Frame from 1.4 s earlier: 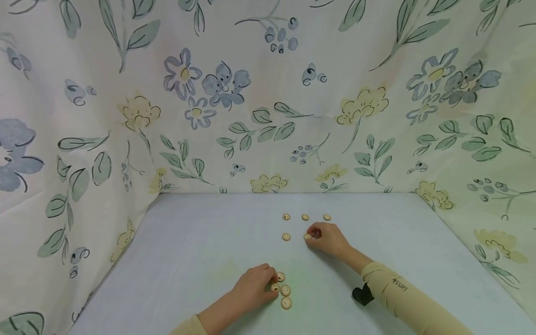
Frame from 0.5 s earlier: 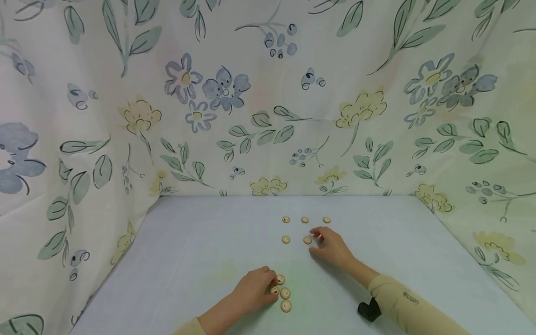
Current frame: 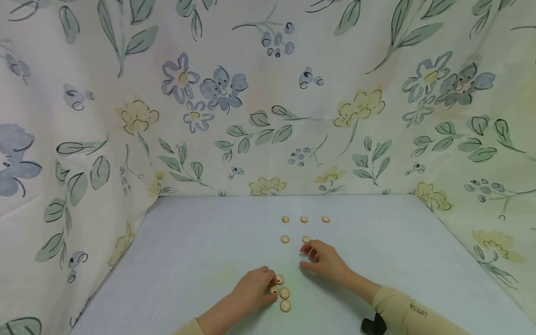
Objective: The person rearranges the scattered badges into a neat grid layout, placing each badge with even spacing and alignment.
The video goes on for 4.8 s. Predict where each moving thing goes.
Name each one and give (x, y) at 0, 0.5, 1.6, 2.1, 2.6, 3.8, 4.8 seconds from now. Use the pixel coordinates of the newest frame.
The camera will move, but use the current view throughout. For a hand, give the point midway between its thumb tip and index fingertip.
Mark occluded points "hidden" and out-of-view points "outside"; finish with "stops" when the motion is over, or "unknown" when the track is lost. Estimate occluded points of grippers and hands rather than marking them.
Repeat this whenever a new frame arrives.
round wooden badge: (285, 305) (285, 305) (285, 305) (285, 304) (285, 305) (287, 304) (304, 274)
right hand: (301, 260) (291, 284) (283, 302) (284, 306) (283, 308) (285, 309) (304, 277)

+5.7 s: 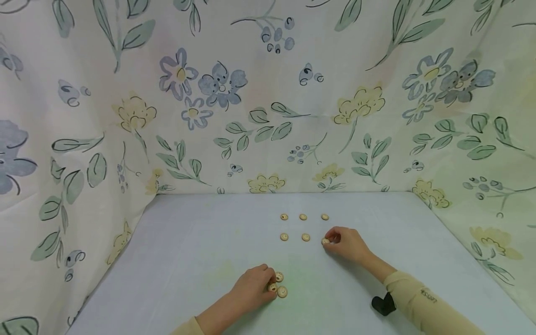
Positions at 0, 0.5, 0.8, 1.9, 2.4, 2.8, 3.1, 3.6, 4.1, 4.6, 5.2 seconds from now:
right hand: (326, 243) (330, 239) (330, 238) (330, 238) (330, 238) (330, 239) (322, 246) (307, 261) (294, 276) (288, 287) (284, 292)

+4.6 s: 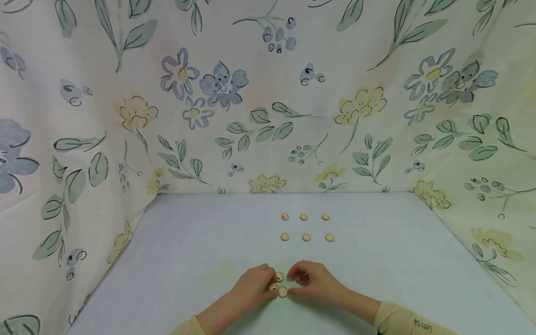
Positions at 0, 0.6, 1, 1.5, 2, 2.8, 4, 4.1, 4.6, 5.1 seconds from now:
round wooden badge: (282, 291) (282, 291) (282, 291) (282, 291) (282, 292) (282, 292) (285, 282) (287, 279) (287, 264) (284, 259)
right hand: (288, 287) (284, 292) (284, 295) (283, 294) (282, 294) (282, 295) (286, 286) (286, 282) (286, 266) (284, 262)

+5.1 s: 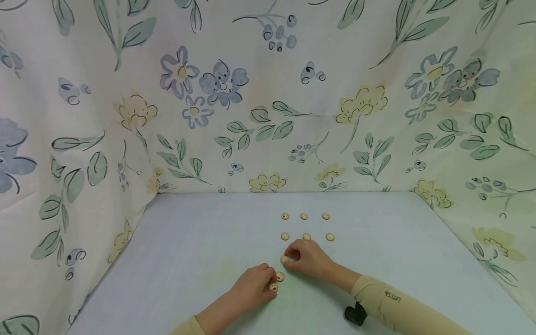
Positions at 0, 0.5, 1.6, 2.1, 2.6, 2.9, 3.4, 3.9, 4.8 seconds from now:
left hand: (275, 291) (275, 291) (273, 295) (269, 299) stops
right hand: (284, 262) (284, 262) (290, 264) (283, 274) (277, 279) (277, 280) (277, 281) (278, 281) (285, 277)

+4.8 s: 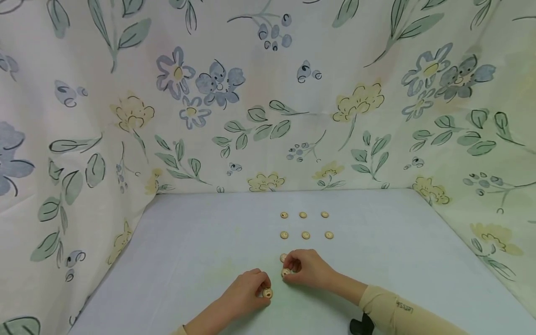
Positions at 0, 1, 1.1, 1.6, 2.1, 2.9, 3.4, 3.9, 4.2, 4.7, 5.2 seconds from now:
round wooden badge with dark mark: (286, 273) (306, 257) stops
round wooden badge with dark spot: (268, 293) (268, 293) (268, 293) (268, 293) (268, 293) (268, 293) (267, 293) (267, 293) (268, 293) (273, 292) (302, 269)
left hand: (268, 298) (268, 298) (268, 298) (268, 298) (268, 298) (268, 299) (268, 298) (268, 298) (269, 298) (272, 297) (302, 275)
right hand: (284, 275) (304, 259) (305, 260) (307, 261) (307, 261) (306, 262) (305, 284) (308, 322) (307, 315) stops

